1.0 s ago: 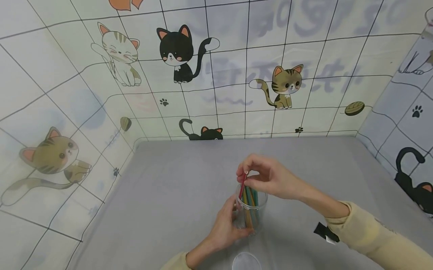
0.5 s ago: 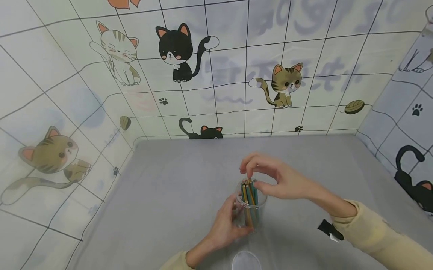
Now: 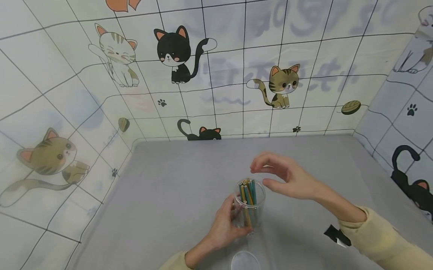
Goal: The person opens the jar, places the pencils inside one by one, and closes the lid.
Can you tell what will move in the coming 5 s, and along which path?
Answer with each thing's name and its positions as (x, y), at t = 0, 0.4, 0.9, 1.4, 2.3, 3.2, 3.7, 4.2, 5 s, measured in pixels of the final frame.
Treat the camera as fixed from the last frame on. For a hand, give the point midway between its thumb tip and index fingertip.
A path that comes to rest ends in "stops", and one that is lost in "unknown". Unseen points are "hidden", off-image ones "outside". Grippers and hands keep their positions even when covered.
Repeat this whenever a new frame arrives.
clear round plastic lid: (245, 263) (245, 263) (245, 263) (245, 263) (245, 263) (246, 264) (261, 259) (287, 210) (261, 189)
right hand: (262, 178) (269, 180) (276, 186) (278, 221) (257, 260) (245, 269) (261, 262) (281, 209) (260, 191)

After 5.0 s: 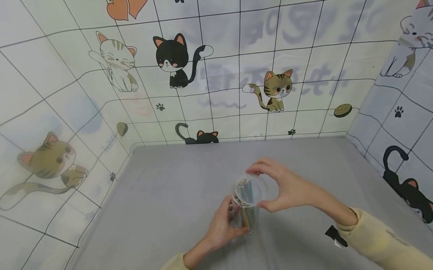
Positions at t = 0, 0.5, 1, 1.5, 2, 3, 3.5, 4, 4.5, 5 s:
clear round plastic lid: (258, 189) (251, 190) (247, 192) stops
right hand: (256, 190) (251, 192) (249, 192) (250, 196) (253, 191) (246, 191) (247, 191) (251, 194) stops

